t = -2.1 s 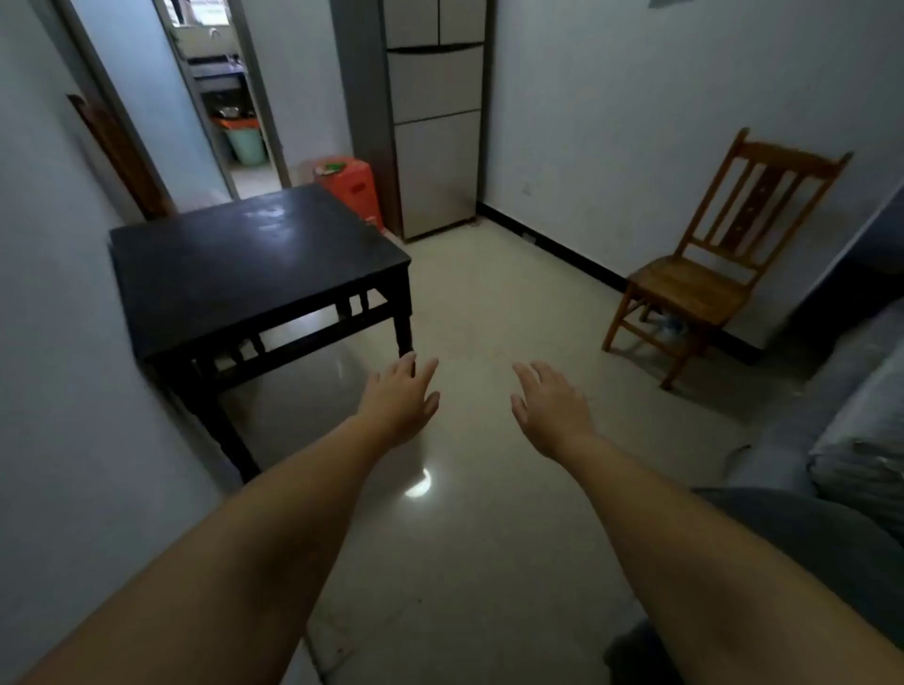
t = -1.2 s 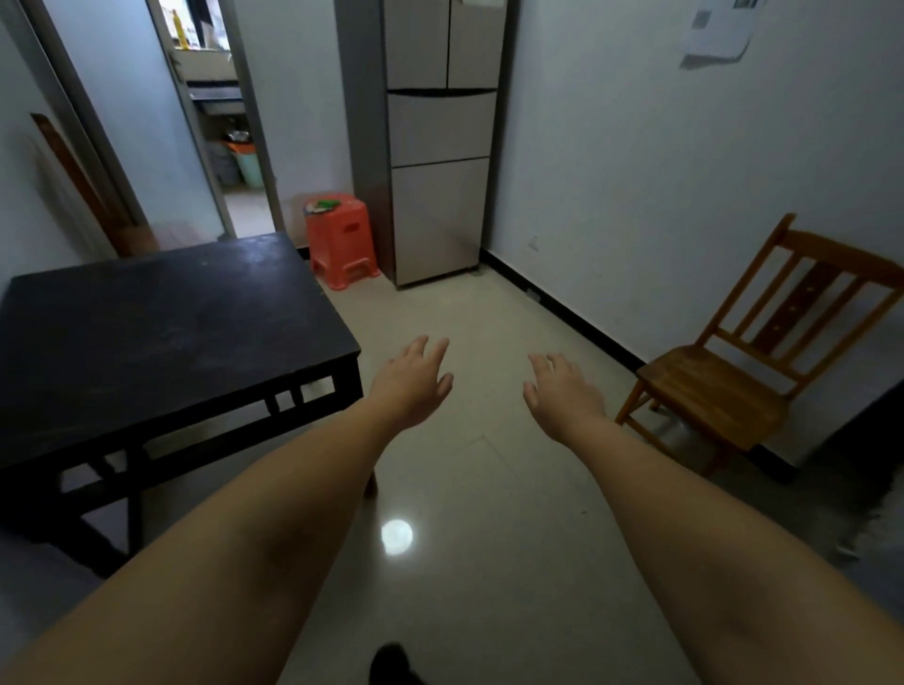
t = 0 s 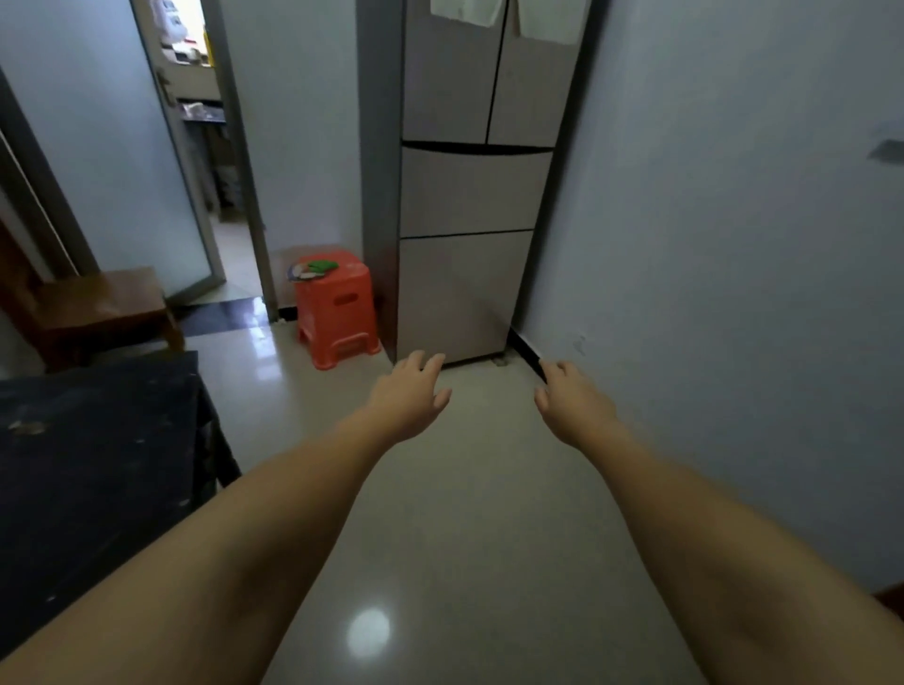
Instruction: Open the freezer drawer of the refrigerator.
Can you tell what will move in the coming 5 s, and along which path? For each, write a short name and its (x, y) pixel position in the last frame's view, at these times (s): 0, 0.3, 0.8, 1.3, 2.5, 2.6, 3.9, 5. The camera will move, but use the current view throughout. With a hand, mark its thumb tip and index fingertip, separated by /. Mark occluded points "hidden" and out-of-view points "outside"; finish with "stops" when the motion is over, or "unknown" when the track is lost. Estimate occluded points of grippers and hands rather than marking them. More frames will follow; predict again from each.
freezer compartment door: (473, 192) (473, 192) (473, 192) (473, 192) (475, 196) (477, 198) (547, 235) (587, 242)
left hand: (448, 386)/(440, 350) (411, 326)/(404, 303) (392, 245)/(389, 233) (408, 200)/(404, 191) (409, 163)/(400, 168) (410, 163)/(401, 168) (563, 188)/(571, 176) (606, 194)/(627, 176)
right hand: (538, 385)/(544, 363) (471, 320)/(475, 302) (444, 245)/(449, 235) (446, 200)/(448, 193) (424, 159)/(431, 155) (424, 157)/(432, 155) (571, 196)/(585, 181) (645, 202)/(662, 184)

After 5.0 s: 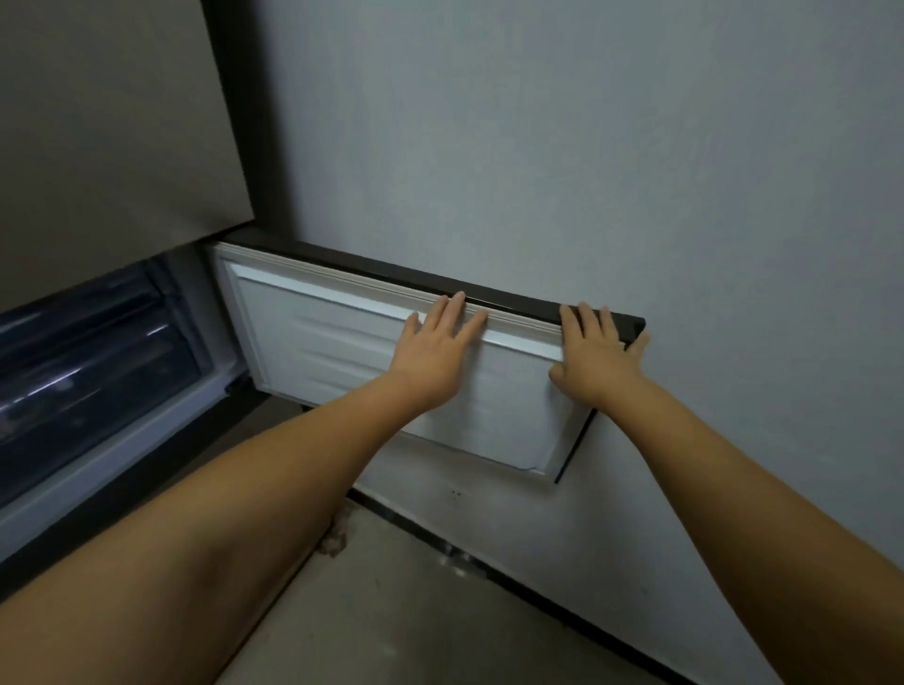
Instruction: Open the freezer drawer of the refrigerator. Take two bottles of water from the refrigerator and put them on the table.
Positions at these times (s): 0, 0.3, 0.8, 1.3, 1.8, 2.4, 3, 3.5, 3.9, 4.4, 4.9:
freezer compartment door: (403, 360) (354, 326) stops
clear plastic freezer drawer: (82, 400) (82, 400) (82, 400) (63, 427) (39, 428) (54, 438) (86, 453) (108, 478) (101, 490) stops
left hand: (449, 355)/(480, 299) (306, 357)/(311, 291) outside outside outside outside (14, 537)/(15, 512) (48, 576)/(42, 554) (94, 548)/(119, 537) (24, 478)/(45, 474) (32, 509)/(0, 479)
right hand: (555, 364)/(566, 303) (391, 332)/(382, 283) (159, 433)/(138, 405) (105, 390)/(80, 356) (74, 361)/(62, 357) (95, 388)/(75, 377) (163, 425)/(146, 418) (203, 457)/(188, 447) (190, 470)/(175, 482) (126, 413)/(121, 432) (122, 466)/(148, 453)

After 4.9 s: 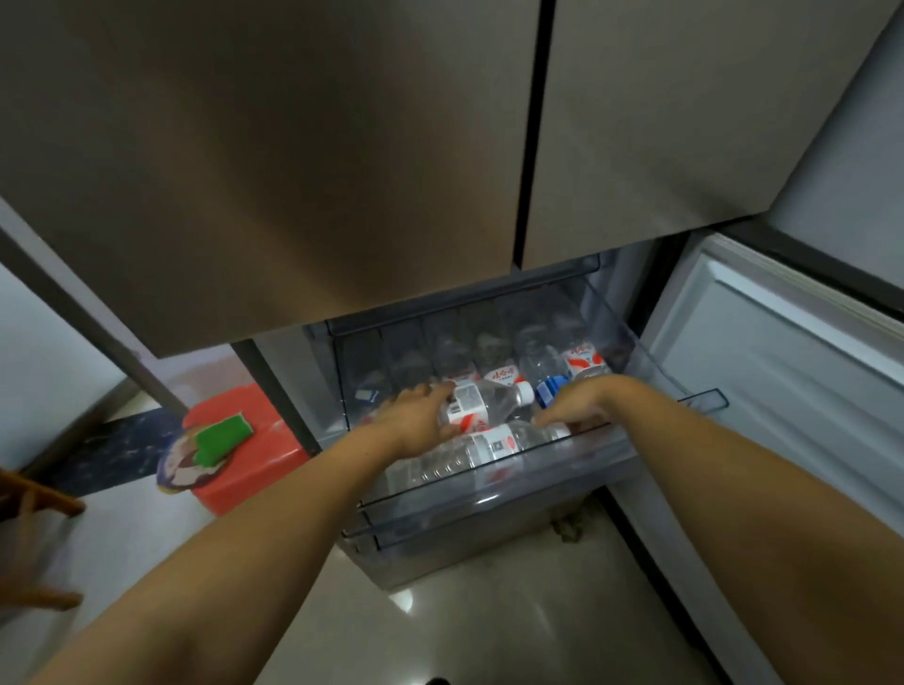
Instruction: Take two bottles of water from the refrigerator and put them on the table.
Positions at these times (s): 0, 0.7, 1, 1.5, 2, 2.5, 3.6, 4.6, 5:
water bottle with red and white label: (445, 412) (425, 391) (423, 393) (419, 400) (437, 393) (497, 500) hidden hidden hidden
water bottle with red and white label: (473, 455) (448, 445) (439, 445) (491, 398) (542, 373) (595, 459) hidden hidden hidden
left hand: (472, 421)/(453, 379) (461, 394)/(439, 379) (458, 401)/(433, 378) (452, 392)/(441, 384) (458, 346)/(475, 383) (481, 414)/(509, 432) unknown
right hand: (530, 418)/(554, 419) (459, 368)/(483, 392) (446, 403)/(455, 407) (504, 359)/(525, 378) (576, 328)/(539, 347) (572, 370)/(538, 394) unknown

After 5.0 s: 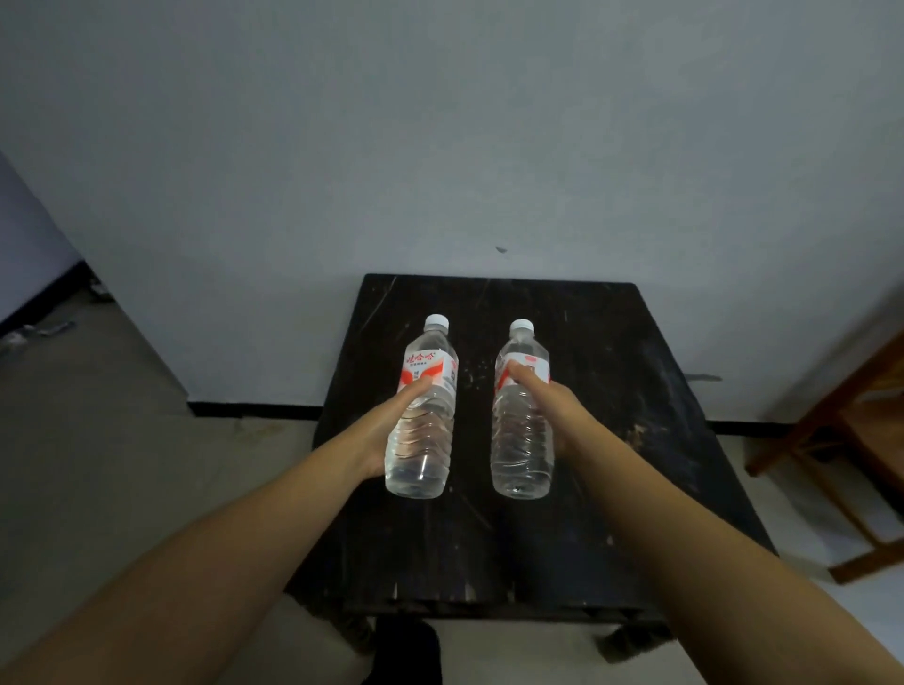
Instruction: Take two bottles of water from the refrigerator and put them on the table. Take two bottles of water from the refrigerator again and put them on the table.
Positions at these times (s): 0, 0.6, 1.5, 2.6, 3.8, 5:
water bottle with red and white label: (422, 410) (391, 271) (387, 238) (383, 230) hidden hidden
water bottle with red and white label: (521, 411) (443, 260) (423, 228) (423, 232) hidden hidden
left hand: (439, 377)/(449, 402) (408, 285)/(404, 285) (402, 262)/(384, 248) (427, 317)/(428, 304) (728, 618)/(752, 584) unknown
right hand: (506, 364)/(509, 383) (436, 270)/(467, 266) (415, 245)/(441, 234) (464, 338)/(472, 329) outside unknown

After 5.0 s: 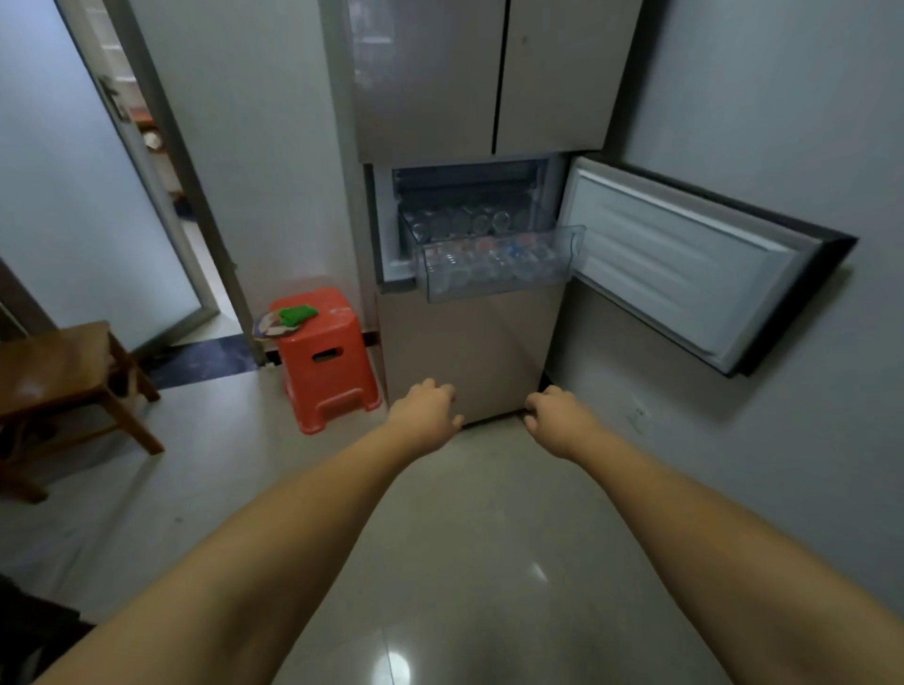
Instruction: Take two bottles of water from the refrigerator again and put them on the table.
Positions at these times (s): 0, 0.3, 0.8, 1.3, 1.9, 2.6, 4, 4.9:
water bottle with red and white label: hidden hidden (417, 223) (417, 223) (417, 225) (428, 216) (440, 218) (438, 224)
water bottle with red and white label: hidden hidden (438, 221) (438, 221) (437, 223) (444, 225) (460, 227) (468, 230)
left hand: (461, 413)/(451, 394) (468, 350)/(458, 339) (460, 244)/(457, 242) (460, 216)/(454, 219) (419, 222)/(424, 231) (438, 225)/(440, 233) (449, 206)/(446, 218) (453, 225)/(447, 230)
right hand: (526, 414)/(530, 409) (526, 354)/(529, 353) (499, 249)/(500, 250) (494, 203)/(489, 207) (436, 214)/(432, 222) (446, 221)/(445, 236) (452, 208)/(451, 227) (463, 222)/(455, 237)

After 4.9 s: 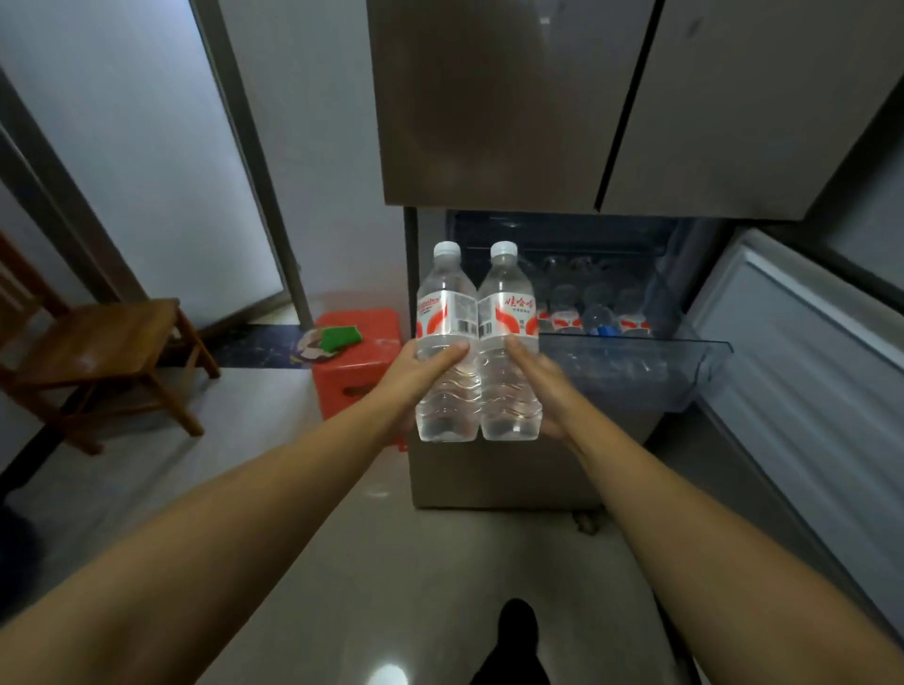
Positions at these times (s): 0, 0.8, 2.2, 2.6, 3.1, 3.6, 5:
water bottle with red and white label: (446, 343) outside hidden hidden hidden hidden hidden
water bottle with red and white label: (508, 343) (186, 616) outside outside hidden outside hidden
left hand: (471, 349)/(466, 346) outside unknown
right hand: (492, 344)/(487, 350) (185, 647)/(214, 579) outside outside outside outside outside

